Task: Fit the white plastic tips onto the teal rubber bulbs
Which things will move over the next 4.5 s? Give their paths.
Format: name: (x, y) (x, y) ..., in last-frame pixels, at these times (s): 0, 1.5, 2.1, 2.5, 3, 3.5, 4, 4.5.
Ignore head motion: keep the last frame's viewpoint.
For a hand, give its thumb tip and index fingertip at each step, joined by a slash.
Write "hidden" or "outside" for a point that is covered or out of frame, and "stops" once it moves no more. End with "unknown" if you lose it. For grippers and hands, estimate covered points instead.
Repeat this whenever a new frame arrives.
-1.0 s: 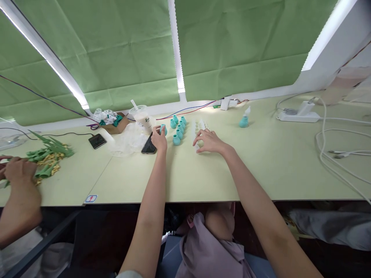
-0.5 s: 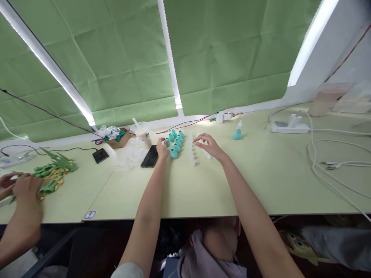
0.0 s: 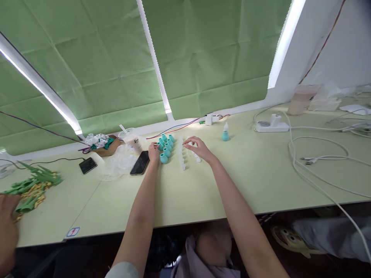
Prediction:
teal rubber bulb: (225, 136) (186, 147) (170, 153) (156, 151) (155, 152) hidden hidden hidden
white plastic tip: (227, 124) (192, 133) (190, 144) (188, 145) (186, 146) (184, 147) (182, 150) (181, 150)
translucent plastic collar: (226, 129) (189, 139) (173, 146) hidden hidden hidden hidden hidden
left hand: (158, 146)/(158, 144) (172, 149)/(167, 141) (173, 149)/(171, 146) (154, 147)/(152, 145) (158, 149)/(153, 146) (185, 152)/(183, 146) (181, 151)/(181, 148) (181, 152)/(182, 148)
right hand: (185, 145)/(183, 146) (190, 139)/(190, 135) (188, 145)/(189, 142) (193, 142)/(193, 141) (189, 145)/(189, 145) (184, 147)/(186, 148) (182, 149)/(182, 149) (182, 150)/(183, 150)

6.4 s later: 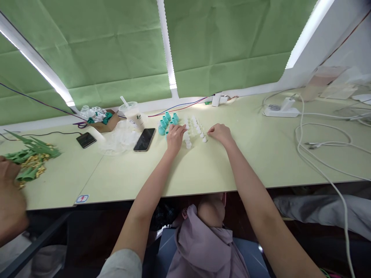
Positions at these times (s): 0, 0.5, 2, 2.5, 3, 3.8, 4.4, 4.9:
white plastic tip: hidden hidden (203, 138) (208, 140) (209, 145) stops
left hand: (186, 129)/(186, 126) (188, 130)/(188, 128) (182, 126)/(182, 129) (156, 121)/(162, 126) (156, 122)/(162, 127) stops
right hand: (211, 134)/(208, 135) (210, 136)/(207, 135) (201, 139)/(199, 138) (208, 142)/(208, 141) (209, 135)/(206, 133) (210, 137)/(209, 137) (205, 138)/(204, 138) (208, 134)/(207, 133)

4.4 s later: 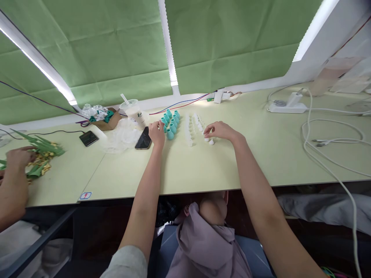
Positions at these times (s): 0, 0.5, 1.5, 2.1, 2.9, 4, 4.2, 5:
teal rubber bulb: hidden hidden hidden hidden hidden (161, 129) (161, 127) (187, 128)
left hand: (160, 121)/(165, 126) (159, 121)/(164, 126) (158, 121)/(163, 127) (158, 121)/(163, 127) (158, 122)/(163, 127) (163, 127)/(161, 126) (162, 126)/(159, 125) (191, 127)/(190, 122)
right hand: (206, 136)/(206, 135) (209, 131)/(209, 131) (209, 134)/(210, 134) (208, 135)/(207, 134) (211, 134)/(209, 134) (210, 128)/(208, 129) (210, 127)/(209, 129) (193, 123)/(194, 119)

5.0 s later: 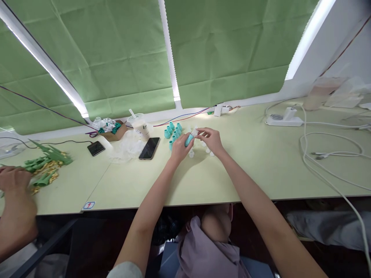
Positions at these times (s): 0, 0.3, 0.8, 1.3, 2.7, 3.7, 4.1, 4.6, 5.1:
teal rubber bulb: (189, 140) (188, 140) (189, 140) (170, 134) (180, 137) (179, 137) (187, 139) (189, 139) (189, 135)
translucent plastic collar: (195, 133) (195, 131) (195, 133) (173, 126) (184, 131) (183, 130) (193, 134) (196, 133) (196, 132)
left hand: (193, 139)/(192, 134) (194, 137)/(195, 139) (194, 139)/(194, 140) (174, 131)/(175, 131) (183, 137)/(182, 131) (182, 137)/(180, 132) (189, 140)/(188, 132) (193, 140)/(193, 136) (192, 137)/(190, 136)
right hand: (195, 135)/(196, 131) (198, 134)/(197, 135) (199, 135)/(197, 136) (202, 141)/(201, 143) (200, 144)/(199, 144) (199, 145)/(200, 148) (194, 135)/(192, 133) stops

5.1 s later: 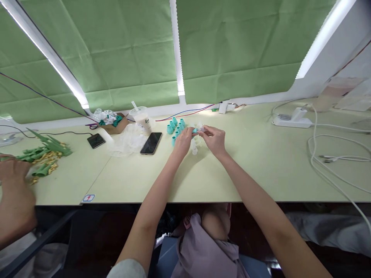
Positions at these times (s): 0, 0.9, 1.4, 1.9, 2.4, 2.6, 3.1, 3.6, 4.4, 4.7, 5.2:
teal rubber bulb: (193, 131) (165, 134) stops
translucent plastic collar: (200, 128) (196, 155) (196, 155) (196, 158) stops
white plastic tip: (211, 148) (211, 148) (211, 148) (211, 148) (211, 148) (211, 148) (211, 148) (211, 138) (194, 130) (184, 131) (195, 134)
white plastic tip: hidden hidden hidden (208, 142) (208, 142) (208, 142) (208, 142) (208, 142) (208, 142) (209, 142) (200, 135)
left hand: (196, 133)/(194, 132) (166, 132)/(165, 131) (167, 134)/(165, 133) (162, 131)/(160, 129) (154, 131)/(158, 132) (156, 131)/(159, 133) (157, 130)/(161, 131) (161, 128)/(164, 128) (197, 133)/(192, 127) (188, 131)/(187, 126) (198, 137)/(197, 127)
right hand: (198, 131)/(199, 132) (196, 161)/(196, 155) (194, 157)/(194, 150) (236, 129)/(234, 130) (235, 132)/(232, 131) (233, 132)/(231, 132) (217, 133)/(217, 132) (210, 135)/(211, 136) (212, 136)/(211, 135) (213, 143)/(212, 142) (201, 135)/(200, 134)

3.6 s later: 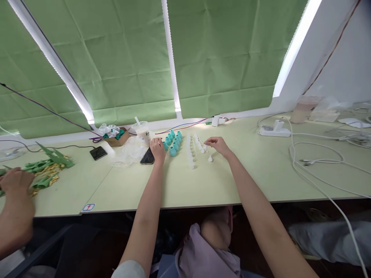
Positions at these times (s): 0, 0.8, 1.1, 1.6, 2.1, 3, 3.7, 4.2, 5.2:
white plastic tip: (205, 147) (189, 140) (181, 141) (191, 144) (191, 145) (196, 148) stops
white plastic tip: (203, 151) (203, 151) (204, 151) (194, 144) (194, 145) (198, 148) (197, 148) (196, 146) (198, 149)
left hand: (160, 139)/(163, 139) (192, 143)/(188, 138) (184, 141)/(183, 137) (193, 146)/(192, 137) (194, 146)/(193, 144) (195, 149)/(197, 149) (194, 149)/(197, 149) (193, 145)/(195, 146) (194, 149)/(197, 148)
right hand: (204, 144)/(205, 145) (206, 145)/(205, 145) (208, 152)/(207, 151) (196, 144)/(195, 144) (195, 144)/(193, 144) (198, 149)/(198, 147) (197, 149)/(197, 147) (196, 145)/(197, 143) (196, 148)/(198, 146)

